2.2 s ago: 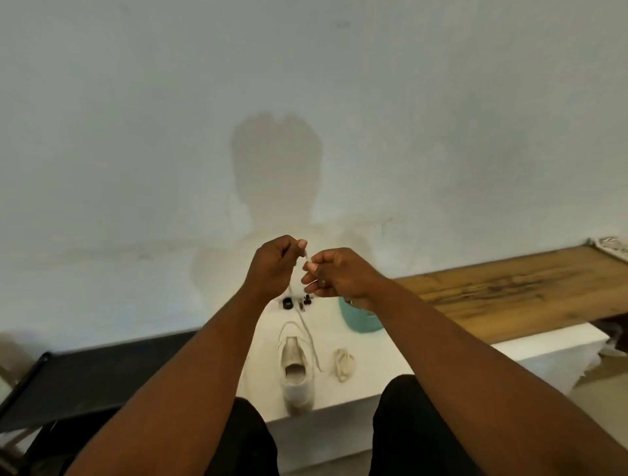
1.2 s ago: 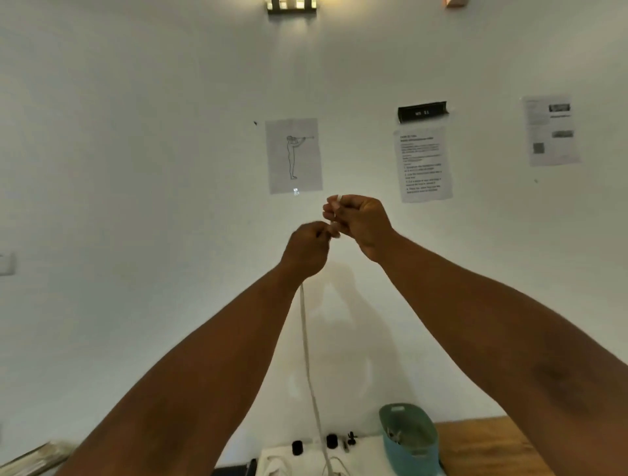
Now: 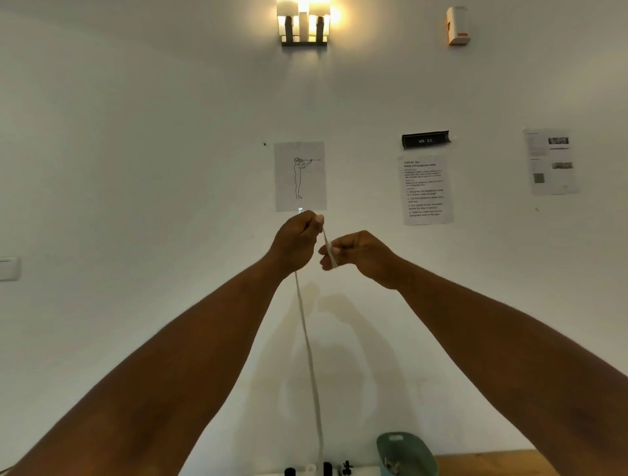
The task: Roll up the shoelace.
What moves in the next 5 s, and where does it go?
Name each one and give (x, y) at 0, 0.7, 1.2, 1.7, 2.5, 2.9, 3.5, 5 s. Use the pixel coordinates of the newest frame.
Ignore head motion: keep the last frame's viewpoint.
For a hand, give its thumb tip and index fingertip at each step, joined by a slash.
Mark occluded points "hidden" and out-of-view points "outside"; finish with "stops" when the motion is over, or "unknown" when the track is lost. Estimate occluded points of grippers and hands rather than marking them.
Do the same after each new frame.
white shoelace: (304, 324) (286, 317) (323, 225) (327, 219) (330, 223) (326, 214) (326, 225) (332, 278)
left hand: (318, 215)/(318, 234) (318, 235)/(314, 255) (320, 232)/(321, 253) (323, 233)/(325, 252) (323, 228)/(323, 252) (319, 226)/(317, 246) (316, 234)/(320, 251) (323, 259)/(328, 267)
right hand: (333, 250)/(325, 255) (328, 242)/(322, 250) (329, 217)/(316, 211) (339, 229)/(320, 210) (328, 225)/(319, 219) (342, 221)/(315, 208) (340, 224)/(314, 219) (331, 260)/(322, 279)

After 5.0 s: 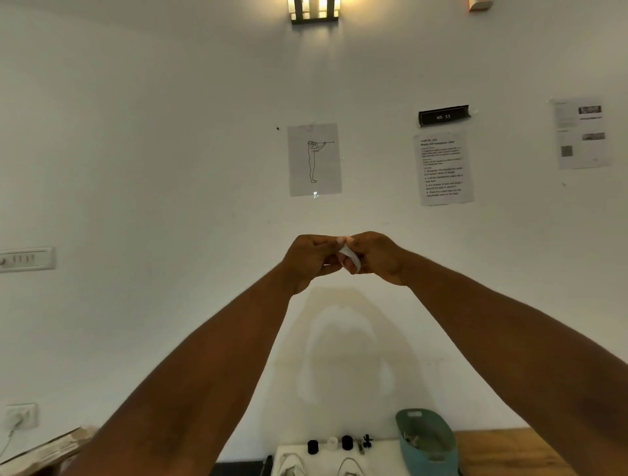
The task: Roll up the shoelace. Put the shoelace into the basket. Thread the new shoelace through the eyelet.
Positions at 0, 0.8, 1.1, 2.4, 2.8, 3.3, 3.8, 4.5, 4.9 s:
white shoelace: (350, 257) (349, 299) (349, 313) (368, 459) (369, 454) stops
off-white flat shoelace: hidden hidden hidden hidden hidden hidden (409, 440) (398, 411) (360, 418)
left hand: (341, 239)/(346, 247) (344, 276)/(347, 283) (346, 295)/(347, 304) (343, 457)/(343, 459) (344, 455)/(345, 457) (370, 432)/(370, 436) (398, 426)/(396, 425) (358, 443)/(351, 447) outside
right hand: (349, 240)/(341, 259) (351, 272)/(343, 280) (349, 298)/(345, 302) (371, 449)/(373, 451) (372, 443)/(380, 443) (382, 427)/(382, 430) (411, 447)/(417, 445) (403, 408)/(405, 410) (364, 418)/(363, 420)

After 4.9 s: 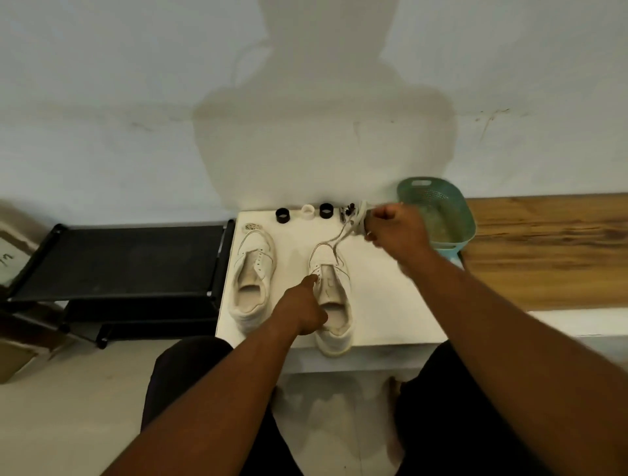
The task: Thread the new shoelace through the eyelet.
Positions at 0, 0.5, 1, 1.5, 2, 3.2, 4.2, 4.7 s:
off-white flat shoelace: (355, 221) (345, 269) (376, 259) (379, 250) hidden (321, 278) (317, 270) (327, 275)
left hand: (323, 317)/(315, 275) (346, 291)/(339, 259) (308, 262)/(310, 267) (310, 254)/(310, 257) (322, 255)/(326, 266) (323, 271)/(317, 270) (293, 246)/(299, 249) (312, 258)/(306, 253)
right hand: (362, 221)/(361, 226) (347, 277)/(344, 274) (381, 251)/(382, 251) (386, 245)/(388, 244) (324, 251)/(316, 251) (325, 278)/(324, 280) (328, 279)/(327, 278) (328, 276)/(330, 276)

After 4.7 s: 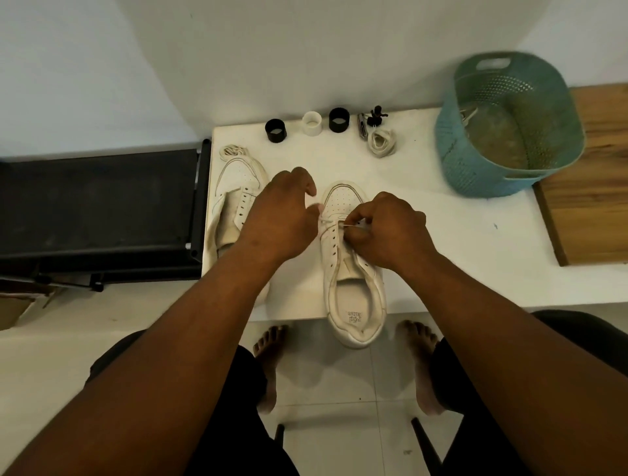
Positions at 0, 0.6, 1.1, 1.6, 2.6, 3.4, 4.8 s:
off-white flat shoelace: (343, 224) (353, 222) (357, 221) (361, 219) (374, 219) (394, 189) (362, 204)
left hand: (320, 200)/(312, 193) (332, 198)/(321, 199) (316, 166)/(310, 190) (321, 222)/(326, 203) (307, 198)/(302, 179) (328, 187)/(308, 145) (328, 175)/(325, 153)
right hand: (345, 224)/(347, 223) (350, 220)/(350, 220) (347, 219)/(347, 216) (404, 193)/(399, 197) (374, 220)/(371, 213) (410, 160)/(408, 159) (365, 205)/(361, 200)

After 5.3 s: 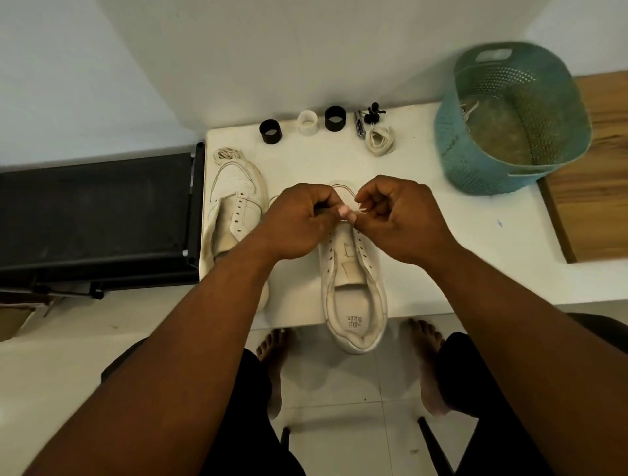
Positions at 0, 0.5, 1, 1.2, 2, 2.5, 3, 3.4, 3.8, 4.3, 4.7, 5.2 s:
off-white flat shoelace: (357, 211) (351, 223) (274, 218) (274, 218) (370, 209) (371, 204) (369, 228) (395, 228) (387, 221) (394, 205) (394, 201) (372, 217)
left hand: (344, 207)/(342, 219) (347, 217)/(346, 221) (349, 222)/(347, 229) (350, 224)/(349, 227) (353, 225)/(339, 193) (354, 231)/(341, 190) (356, 230)/(342, 190) (354, 232)/(341, 192) (356, 229)/(342, 190) (359, 234)/(343, 191) (353, 240)/(326, 189) (345, 221)/(320, 222)
right hand: (342, 214)/(355, 203) (362, 225)/(360, 226) (372, 228)/(359, 226) (367, 232)/(361, 232) (387, 196)/(382, 196) (377, 177)/(387, 195) (363, 224)/(378, 231) (368, 191)/(384, 200) (406, 183)/(414, 188) (397, 161)/(405, 173) (426, 158)/(433, 173) (380, 214)/(384, 218)

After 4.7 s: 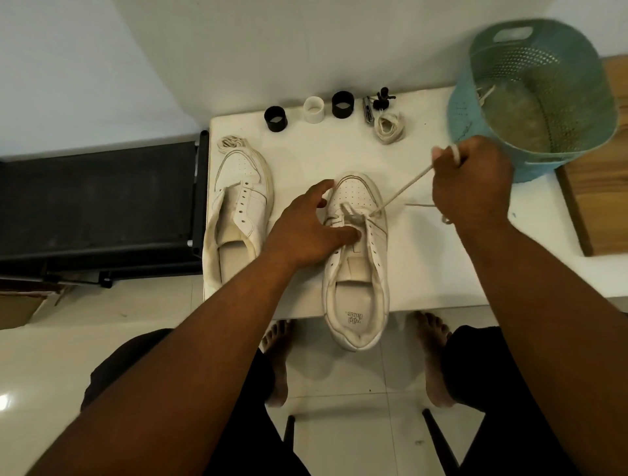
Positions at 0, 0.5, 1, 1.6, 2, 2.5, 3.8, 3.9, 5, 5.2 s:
off-white flat shoelace: (402, 190) (379, 208) (328, 199) (311, 177) (300, 156) (305, 129) hidden hidden (366, 199) (361, 200)
white sneaker: (355, 261) (356, 261) (357, 255) (353, 249) (354, 249) (356, 275) (356, 275) (356, 275) (353, 262) (353, 254)
left hand: (359, 231)/(332, 178) (352, 211)/(326, 212) (318, 157)/(313, 188) (268, 132)/(286, 149) (268, 115)/(279, 122) outside unknown
right hand: (437, 145)/(444, 161) (388, 205)/(392, 208) (407, 216)/(412, 214) (345, 225)/(367, 177) (355, 201)/(372, 179) (481, 95)/(429, 88) unknown

